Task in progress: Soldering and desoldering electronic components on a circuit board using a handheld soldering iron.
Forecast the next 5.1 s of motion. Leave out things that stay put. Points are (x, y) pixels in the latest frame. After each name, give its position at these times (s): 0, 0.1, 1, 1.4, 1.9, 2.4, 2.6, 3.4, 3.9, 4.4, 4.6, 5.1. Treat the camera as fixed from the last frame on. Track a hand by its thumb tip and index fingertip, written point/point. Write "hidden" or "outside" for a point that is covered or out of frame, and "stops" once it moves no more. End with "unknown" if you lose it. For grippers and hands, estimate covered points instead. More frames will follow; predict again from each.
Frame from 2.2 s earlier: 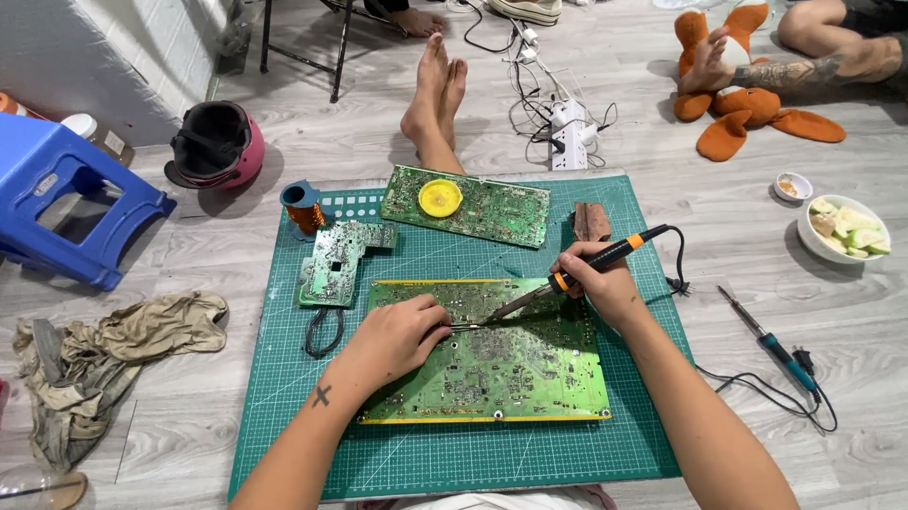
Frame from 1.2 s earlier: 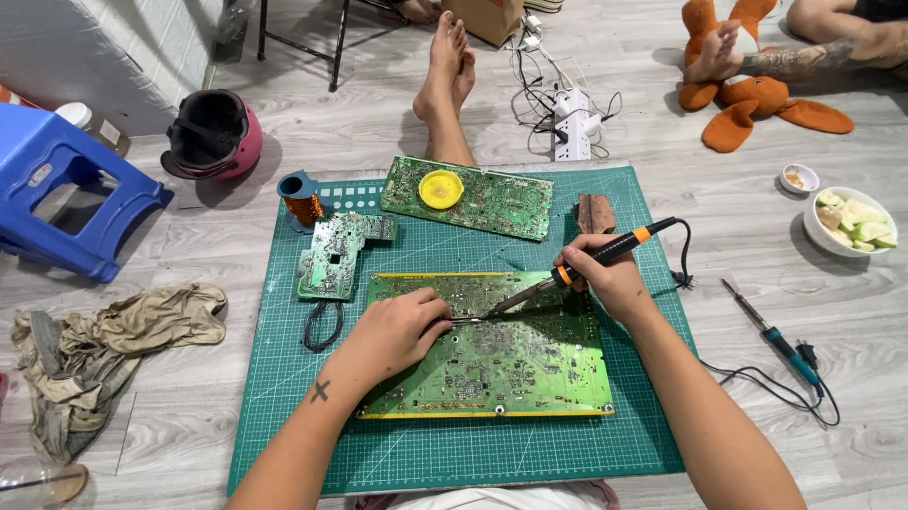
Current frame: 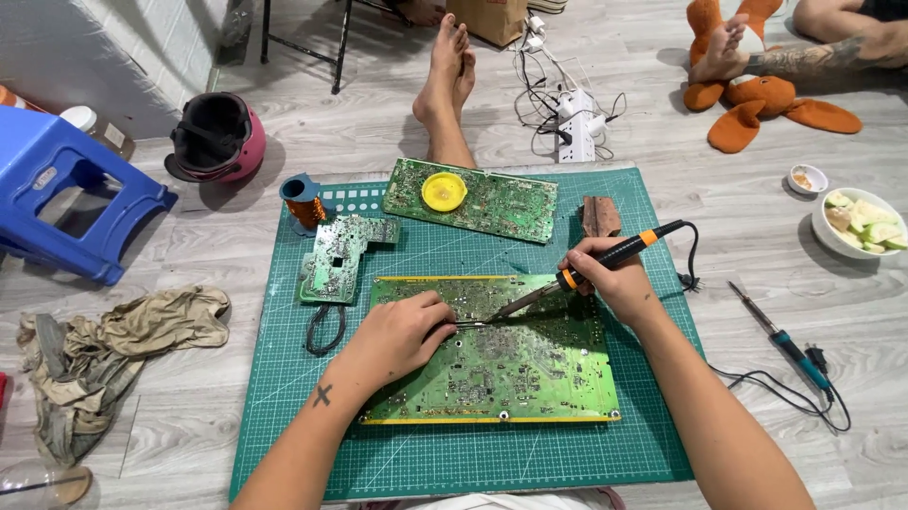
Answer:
metal tweezers: (461, 324) (460, 325) (454, 323) (448, 322) (448, 322) (450, 323) (450, 326) (442, 321) (437, 287) (416, 285) (415, 285) (411, 273)
left hand: (447, 327)/(447, 323) (446, 326)/(444, 322) (439, 327)/(433, 326) (434, 322)/(430, 322) (432, 325)/(430, 322) (438, 328)/(432, 324) (437, 327)/(431, 325) (433, 307)/(438, 304) (430, 292)/(434, 282) (420, 284)/(423, 279) (420, 285)/(420, 278) (406, 280)/(406, 272)

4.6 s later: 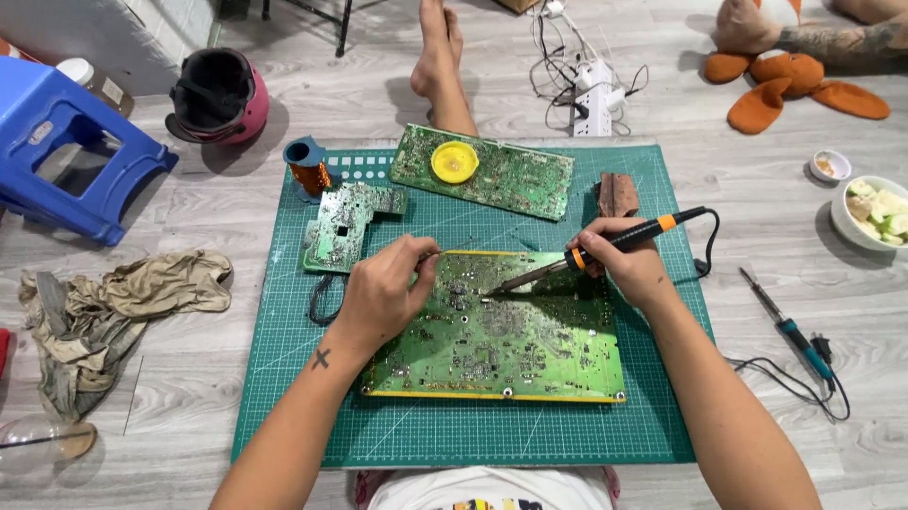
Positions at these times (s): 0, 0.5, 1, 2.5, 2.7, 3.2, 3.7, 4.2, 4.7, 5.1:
metal tweezers: (430, 255) (426, 243) (435, 254) (456, 297) stops
left hand: (435, 256)/(435, 249) (422, 249)/(422, 241) (436, 251)/(436, 244) (442, 296)/(438, 293) (442, 294)/(440, 291) (441, 292)/(448, 287) stops

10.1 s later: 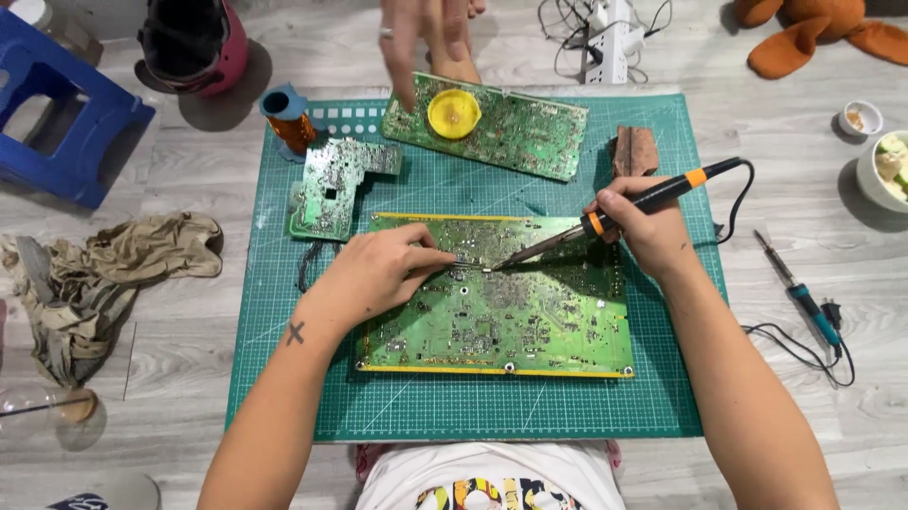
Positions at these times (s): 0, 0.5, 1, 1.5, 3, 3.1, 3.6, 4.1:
black and orange soldering iron: (614, 215) (616, 212) (613, 215) (616, 216) (556, 222) (552, 222) stops
tangled bundle of copper wire: hidden (447, 190) (447, 190) (447, 190) (426, 168) (429, 172) (499, 219) (567, 223)
left hand: (434, 266)/(449, 264) (436, 269)/(450, 264) (433, 263)/(441, 256) (451, 248)/(450, 238) (393, 184)/(413, 148) (399, 189)/(416, 149) (478, 233)/(484, 206) (514, 244)/(541, 207)
right hand: (601, 191)/(594, 210) (601, 189)/(595, 208) (601, 190)/(595, 212) (619, 184)/(598, 207) (589, 204)/(595, 227) (588, 209)/(594, 235) (578, 222)/(557, 172) (556, 260)/(544, 170)

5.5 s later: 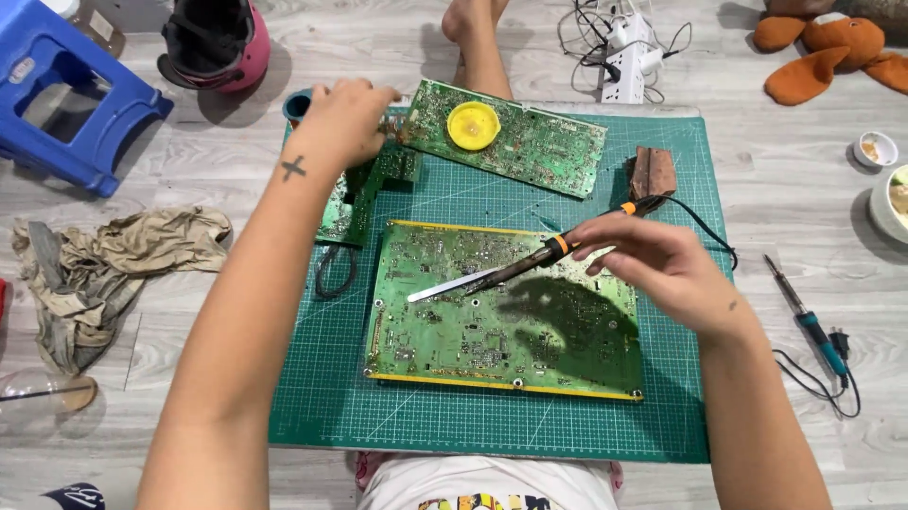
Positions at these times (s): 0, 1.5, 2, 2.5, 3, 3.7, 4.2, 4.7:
black and orange soldering iron: (566, 242) (661, 200) (639, 225) (628, 243) (617, 252) (561, 283) stops
metal tweezers: (451, 285) (486, 271) (475, 270) (469, 282) (464, 281) (458, 274) stops
tangled bundle of copper wire: (394, 129) (389, 127) (389, 127) (389, 127) (389, 127) (409, 109) (481, 74) (540, 118)
left hand: (377, 137)/(394, 96) (475, 275)/(470, 264) (469, 262)/(469, 249) (464, 273)/(459, 264) (469, 269)/(466, 264) (386, 104)/(387, 95) (475, 80)/(478, 65) (523, 113)/(532, 66)
right hand: (607, 265)/(581, 235) (696, 192)/(746, 166) (650, 222)/(656, 203) (638, 222)/(626, 226) (645, 218)/(626, 227) (667, 266)/(671, 284) (653, 215)/(698, 122) (498, 147)/(498, 62)

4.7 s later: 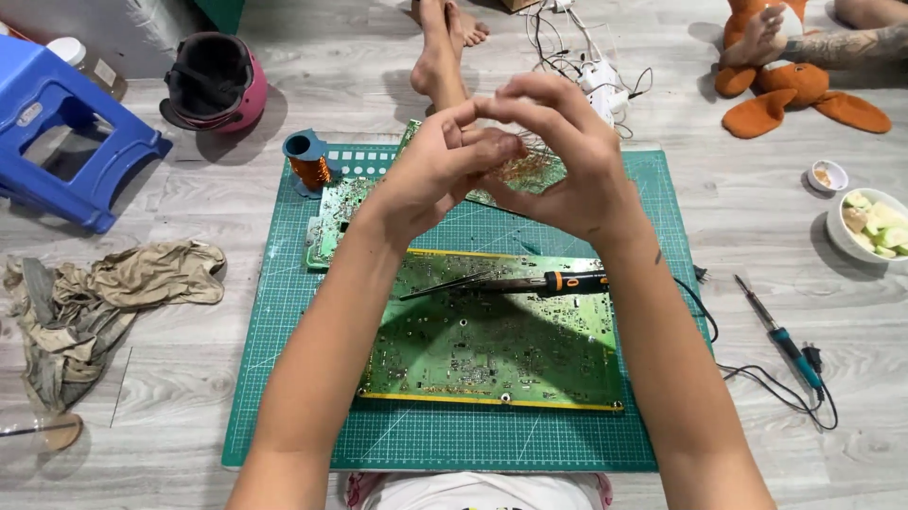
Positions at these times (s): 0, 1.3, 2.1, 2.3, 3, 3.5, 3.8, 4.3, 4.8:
tangled bundle of copper wire: (521, 153) (486, 126) (505, 166) (496, 183) (495, 189) (495, 194) (487, 219) (504, 219) (509, 242)
left hand: (507, 149)/(513, 110) (461, 83)/(500, 72) (487, 121)/(539, 115) (479, 117)/(538, 102) (473, 108)/(537, 100) (454, 110)/(530, 102) (516, 150)/(561, 132) (524, 156)/(569, 124) (538, 177)/(578, 139)
right hand: (486, 177)/(485, 107) (415, 204)/(444, 91) (475, 172)/(488, 139) (471, 185)/(475, 159) (472, 177)/(462, 156) (448, 198)/(466, 154) (445, 204)/(462, 161) (450, 211)/(468, 172) (453, 230)/(466, 194)

